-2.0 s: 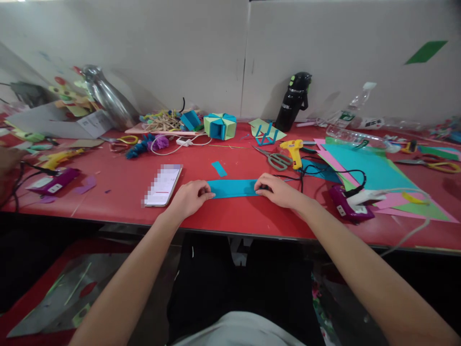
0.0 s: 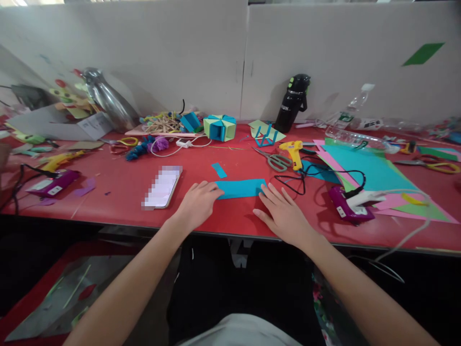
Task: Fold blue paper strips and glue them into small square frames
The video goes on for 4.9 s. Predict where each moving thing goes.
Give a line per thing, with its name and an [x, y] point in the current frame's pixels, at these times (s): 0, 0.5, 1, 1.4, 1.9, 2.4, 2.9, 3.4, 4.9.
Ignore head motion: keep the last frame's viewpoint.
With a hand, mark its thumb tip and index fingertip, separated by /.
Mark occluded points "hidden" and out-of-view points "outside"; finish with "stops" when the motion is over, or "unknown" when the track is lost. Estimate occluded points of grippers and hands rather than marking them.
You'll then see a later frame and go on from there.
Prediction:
left hand: [212, 197]/[222, 196] [217, 201]/[221, 204] [211, 197]/[225, 197] [218, 192]/[220, 193] [226, 203]/[232, 198] [234, 212]/[234, 193] [219, 207]/[222, 194] [211, 198]/[219, 198] [213, 194]/[221, 194]
right hand: [255, 211]/[257, 195] [258, 198]/[256, 198] [257, 194]/[251, 195] [253, 189]/[252, 192] [250, 198]/[242, 198] [248, 207]/[250, 191] [263, 202]/[261, 193] [265, 195]/[261, 198] [263, 190]/[253, 189]

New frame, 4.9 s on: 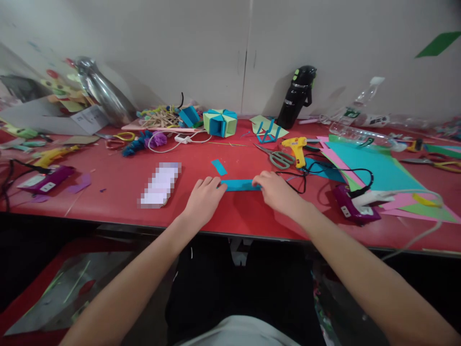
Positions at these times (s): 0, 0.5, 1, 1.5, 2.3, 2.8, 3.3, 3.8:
left hand: [213, 192]/[221, 192] [225, 204]/[230, 190] [218, 202]/[223, 191] [211, 194]/[217, 197] [219, 183]/[219, 187] [226, 195]/[230, 190] [226, 201]/[230, 188] [217, 202]/[221, 187]
right hand: [265, 188]/[254, 187] [237, 204]/[232, 190] [266, 198]/[261, 190] [270, 191]/[265, 194] [259, 183]/[258, 185] [250, 193]/[244, 191] [262, 194]/[256, 185] [262, 195]/[260, 185]

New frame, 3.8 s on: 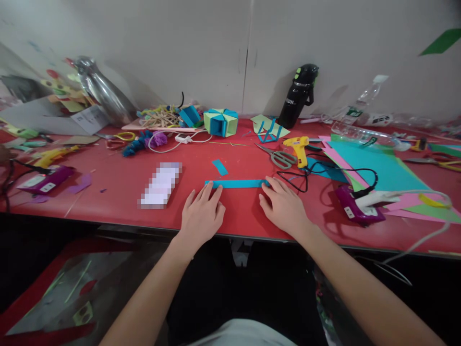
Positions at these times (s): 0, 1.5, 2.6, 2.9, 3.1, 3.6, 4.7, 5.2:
left hand: [218, 202]/[221, 187] [205, 188]/[220, 186] [232, 198]/[234, 183] [230, 200]/[232, 183] [226, 197]/[228, 183] [221, 187]/[224, 189] [228, 190]/[233, 180] [228, 198]/[231, 181]
right hand: [263, 196]/[261, 185] [267, 185]/[262, 185] [245, 199]/[239, 183] [262, 196]/[255, 183] [270, 195]/[259, 183] [263, 184]/[263, 186] [258, 189]/[247, 180] [248, 195]/[243, 180]

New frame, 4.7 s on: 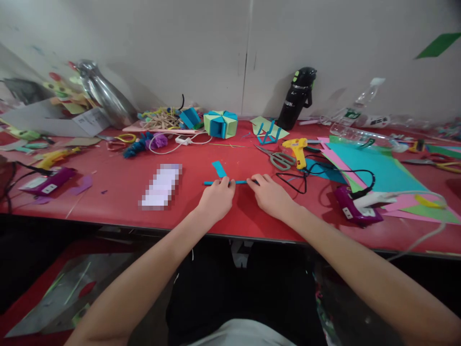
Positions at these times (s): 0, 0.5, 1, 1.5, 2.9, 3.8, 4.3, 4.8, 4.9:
long blue paper strip: [238, 183] [237, 183] [239, 185] [240, 191] [245, 173] [243, 153] [239, 160] [244, 156] [244, 156]
left hand: [227, 191]/[233, 181] [227, 199]/[230, 182] [219, 195]/[224, 186] [225, 190]/[231, 188] [237, 171]/[237, 174] [243, 149]/[242, 151] [229, 149]/[225, 144] [238, 146]/[236, 143] [239, 145]/[237, 142]
right hand: [257, 190]/[246, 181] [247, 196]/[243, 181] [266, 193]/[262, 186] [256, 190]/[253, 190] [252, 177]/[255, 178] [252, 161]/[251, 164] [244, 171]/[245, 167] [250, 163]/[251, 168] [250, 163]/[251, 168]

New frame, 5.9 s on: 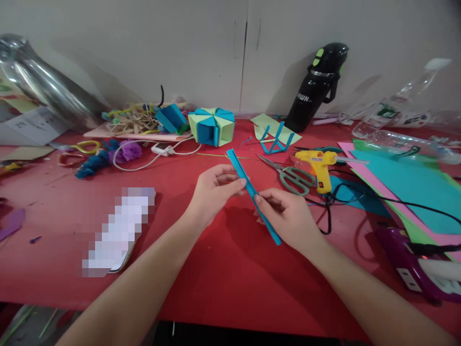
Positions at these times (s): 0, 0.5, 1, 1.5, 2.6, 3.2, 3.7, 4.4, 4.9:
long blue paper strip: [253, 194] [253, 194] [247, 194] [250, 198] [254, 226] [236, 236] [240, 243] [240, 239] [240, 229]
yellow hot glue gun: [319, 163] [319, 163] [319, 163] [319, 163] hidden [270, 193] stops
left hand: [250, 181]/[242, 174] [256, 188]/[248, 179] [230, 168]/[228, 169] [225, 163]/[223, 171] [235, 175]/[232, 176] [231, 182]/[232, 185] [235, 186]/[236, 190] [233, 183]/[234, 186] [228, 178]/[227, 179]

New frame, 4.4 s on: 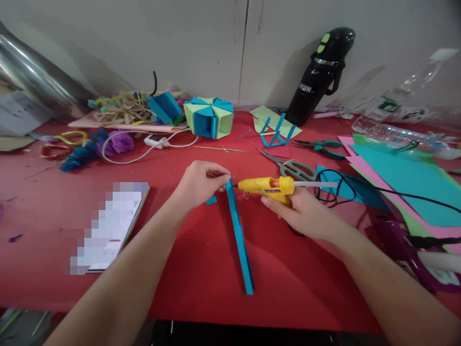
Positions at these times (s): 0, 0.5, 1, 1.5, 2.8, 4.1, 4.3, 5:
long blue paper strip: [239, 235] [239, 224] [235, 213] [238, 212] [230, 196] [220, 186] [217, 184] [209, 177]
yellow hot glue gun: [270, 186] [269, 190] [272, 188] [270, 188] [269, 194] [269, 198] [268, 200] [335, 149]
left hand: [233, 177]/[233, 180] [227, 171]/[226, 173] [222, 166]/[220, 165] [223, 164]/[221, 163] [213, 152]/[209, 148] [197, 142]/[193, 138] [194, 142]/[191, 137] [182, 138]/[176, 129]
right hand: [264, 199]/[253, 193] [263, 203]/[253, 194] [265, 201]/[256, 196] [264, 202]/[255, 197] [263, 206]/[256, 200] [264, 209]/[262, 207] [264, 211]/[263, 210] [314, 160]/[313, 163]

